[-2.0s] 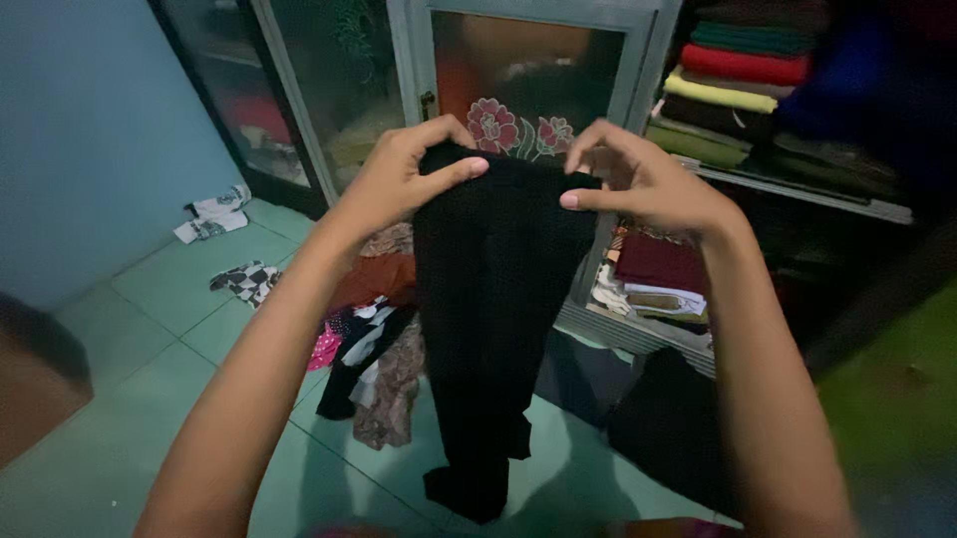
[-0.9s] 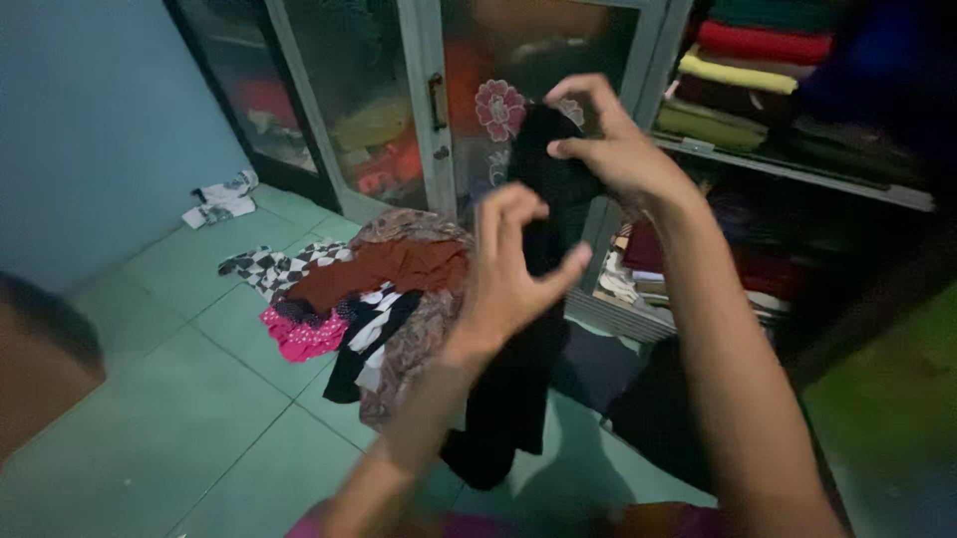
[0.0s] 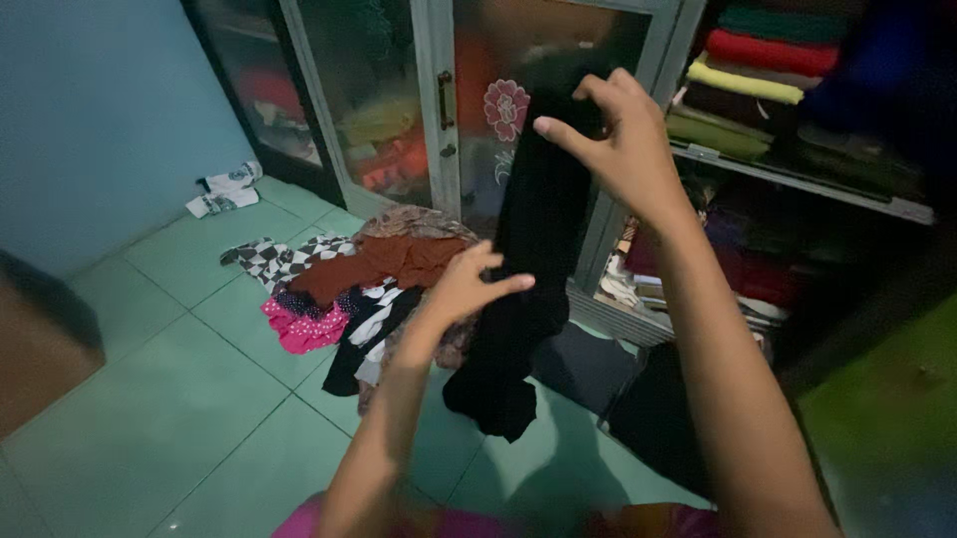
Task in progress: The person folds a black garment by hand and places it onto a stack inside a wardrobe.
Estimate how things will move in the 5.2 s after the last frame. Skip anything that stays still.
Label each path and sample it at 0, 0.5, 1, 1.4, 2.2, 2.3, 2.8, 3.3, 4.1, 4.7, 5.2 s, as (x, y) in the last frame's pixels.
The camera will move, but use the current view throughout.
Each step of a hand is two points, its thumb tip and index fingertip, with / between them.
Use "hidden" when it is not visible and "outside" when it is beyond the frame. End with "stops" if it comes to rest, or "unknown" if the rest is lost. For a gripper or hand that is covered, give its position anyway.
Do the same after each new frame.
black trousers: (535, 262) (538, 261) (571, 241) (579, 238) (597, 259) (588, 252) (530, 269) (444, 254) (414, 396) (440, 425) (450, 430)
left hand: (523, 282)/(502, 268) (525, 213)/(515, 208) (557, 224)/(515, 213) (500, 240)/(489, 224) (517, 303)/(526, 303) (499, 290)/(496, 296) (465, 273)/(443, 227) (380, 247)/(365, 237) (424, 435)/(409, 399) (451, 467)/(409, 449) (412, 441)/(413, 442)
right hand: (540, 132)/(571, 112) (551, 116)/(579, 106) (594, 61)/(622, 53) (677, 44)/(700, 37) (641, 92)/(648, 93) (665, 89)/(672, 91) (701, 124)/(719, 111) (591, 103)/(600, 120) (565, 372)/(560, 366) (578, 424)/(586, 409) (590, 464)/(598, 416)

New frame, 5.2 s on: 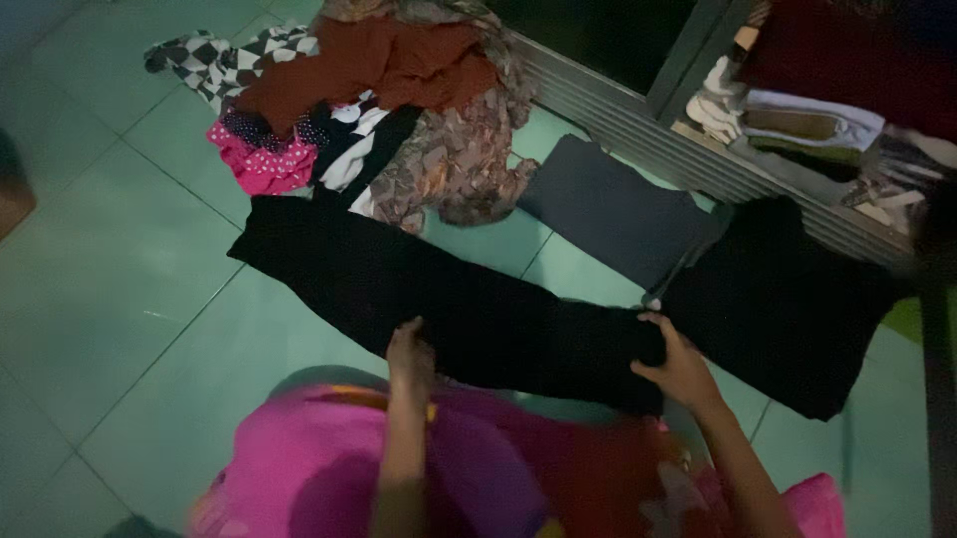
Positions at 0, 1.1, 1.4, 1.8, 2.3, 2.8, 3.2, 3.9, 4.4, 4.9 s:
black trousers: (456, 314) (462, 334) (474, 326) (478, 340) (505, 315) (566, 324) (552, 319) (562, 327) (542, 336) (533, 334)
left hand: (411, 322)/(415, 319) (265, 260)/(264, 263) (281, 257)/(255, 246) (303, 249)/(279, 241) (242, 246)/(230, 252) (349, 281)/(340, 271) (345, 288)/(338, 276) (341, 270)/(333, 286) (343, 293)/(334, 279) (312, 289)/(331, 280)
right hand: (625, 365)/(644, 311) (645, 373)/(649, 312) (662, 355)/(687, 327) (671, 351)/(693, 381) (780, 310)/(803, 321) (795, 320)/(844, 301) (614, 368)/(601, 355) (654, 407)/(650, 377) (695, 379)/(703, 350) (728, 301)/(790, 307)

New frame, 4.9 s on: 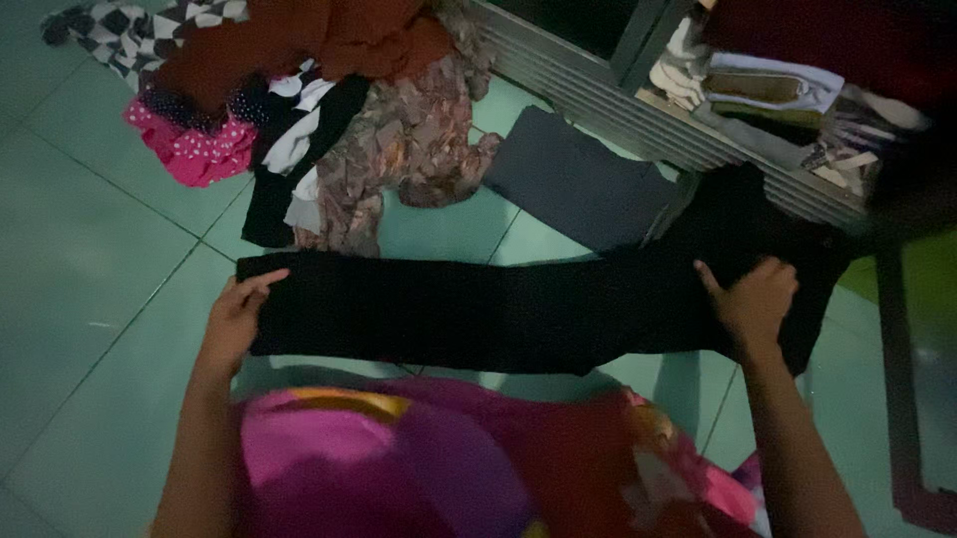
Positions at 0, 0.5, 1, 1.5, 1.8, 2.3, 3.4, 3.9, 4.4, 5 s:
black trousers: (508, 317) (513, 320) (507, 320) (519, 315) (529, 295) (405, 314) (399, 318) (397, 317) (407, 309) (425, 315)
left hand: (266, 285)/(288, 273) (272, 306)/(288, 295) (234, 302)/(243, 264) (455, 338)/(466, 315) (591, 359)/(572, 302) (328, 285)/(326, 290) (284, 302)/(276, 296) (396, 334)/(376, 313) (512, 360)/(493, 335) (490, 362)/(480, 372)
right hand: (701, 271)/(761, 273) (732, 264)/(764, 270) (732, 263)/(754, 263) (747, 288)/(785, 286) (748, 252)/(777, 250) (423, 291)/(419, 299) (510, 303)/(507, 277) (504, 290)/(504, 285) (514, 241)/(517, 243) (546, 333)/(553, 345)

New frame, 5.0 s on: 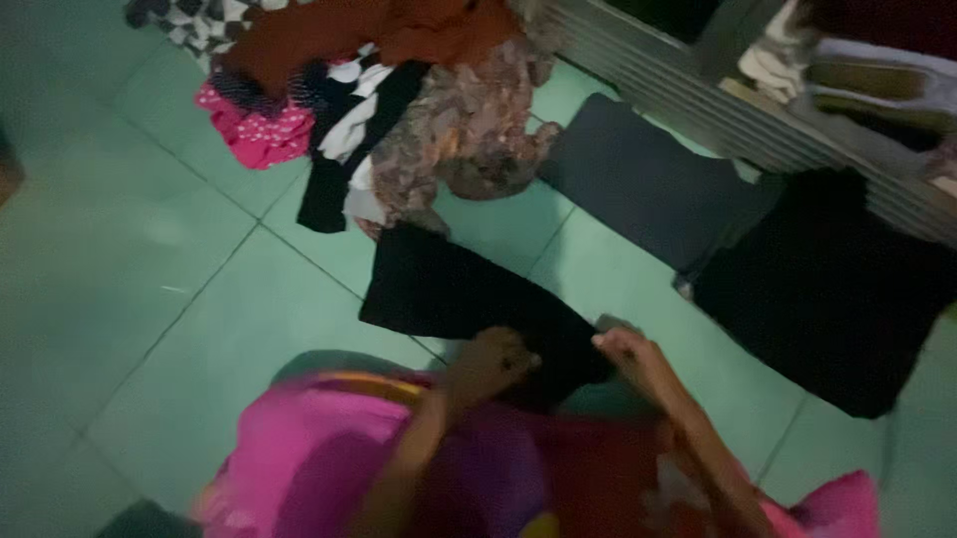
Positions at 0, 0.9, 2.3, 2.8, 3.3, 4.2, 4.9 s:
black trousers: (471, 306) (565, 265) (566, 266) (570, 263) stops
left hand: (535, 362)/(523, 370) (528, 208)/(506, 180) (575, 284)/(570, 303) (558, 283)/(562, 286) (566, 288)/(573, 293) (573, 286)/(567, 285) (566, 226)/(550, 212)
right hand: (596, 336)/(602, 349) (581, 351)/(616, 322) (598, 280)/(605, 281) (588, 278)/(600, 285) (580, 277)/(592, 289) (621, 241)/(629, 247) (610, 214)/(618, 223)

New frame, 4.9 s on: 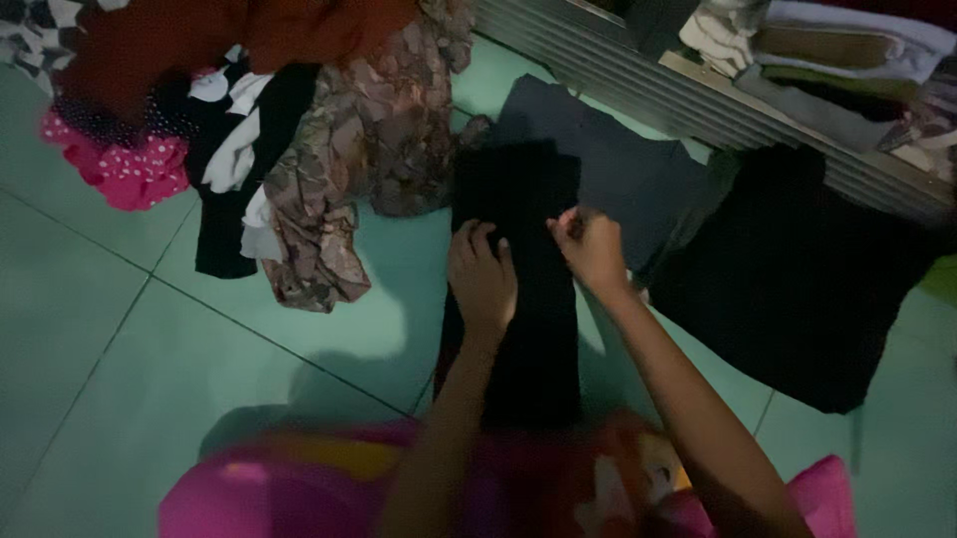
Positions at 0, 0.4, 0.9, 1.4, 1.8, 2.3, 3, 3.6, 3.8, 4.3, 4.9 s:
left hand: (504, 241)/(487, 226) (499, 239)/(484, 226) (490, 195)/(449, 183) (482, 210)/(498, 174) (494, 203)/(481, 175) (482, 167)/(449, 144) (549, 174)/(544, 147) (533, 125)/(525, 119) (536, 219)/(525, 187) (452, 367)/(442, 356) (479, 326)/(451, 314)
right hand: (550, 223)/(561, 231) (596, 207)/(600, 215) (578, 194)/(584, 202) (557, 233)/(565, 207) (556, 196)/(575, 184) (556, 156)/(584, 134) (552, 336)/(567, 334) (565, 375)/(568, 392) (563, 391)/(571, 388) (588, 386)/(594, 394) (583, 312)/(594, 318)

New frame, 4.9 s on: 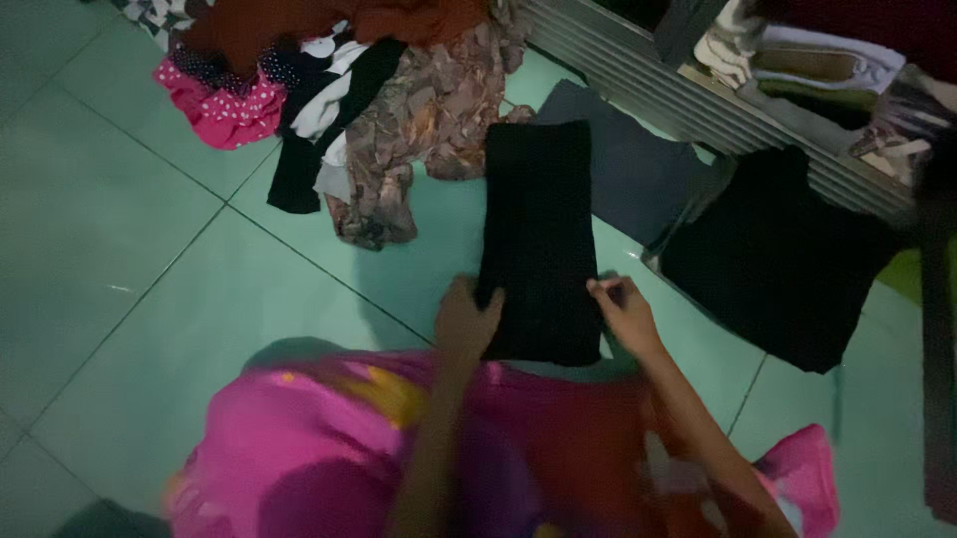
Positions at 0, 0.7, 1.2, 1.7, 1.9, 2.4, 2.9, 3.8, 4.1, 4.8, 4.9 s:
black trousers: (538, 244) (537, 239) (545, 263) (538, 256) (540, 259) (538, 256) (590, 87) (509, 279) stops
left hand: (498, 289)/(471, 280) (504, 304)/(470, 296) (508, 389)/(509, 364) (516, 253)/(505, 224) (495, 242)/(463, 228) (529, 216)/(497, 215) (537, 140)/(485, 124) (469, 284)/(447, 292) (462, 271)/(436, 268) (542, 311)/(506, 269) (543, 315)/(504, 269)
right hand: (593, 285)/(602, 292) (585, 319)/(599, 326) (611, 353)/(615, 344) (562, 273)/(568, 237) (594, 261)/(602, 238) (560, 201)/(584, 218) (664, 119)/(681, 116) (543, 253)/(553, 241) (545, 249)/(554, 238) (558, 280)/(570, 288) (568, 267)/(573, 278)

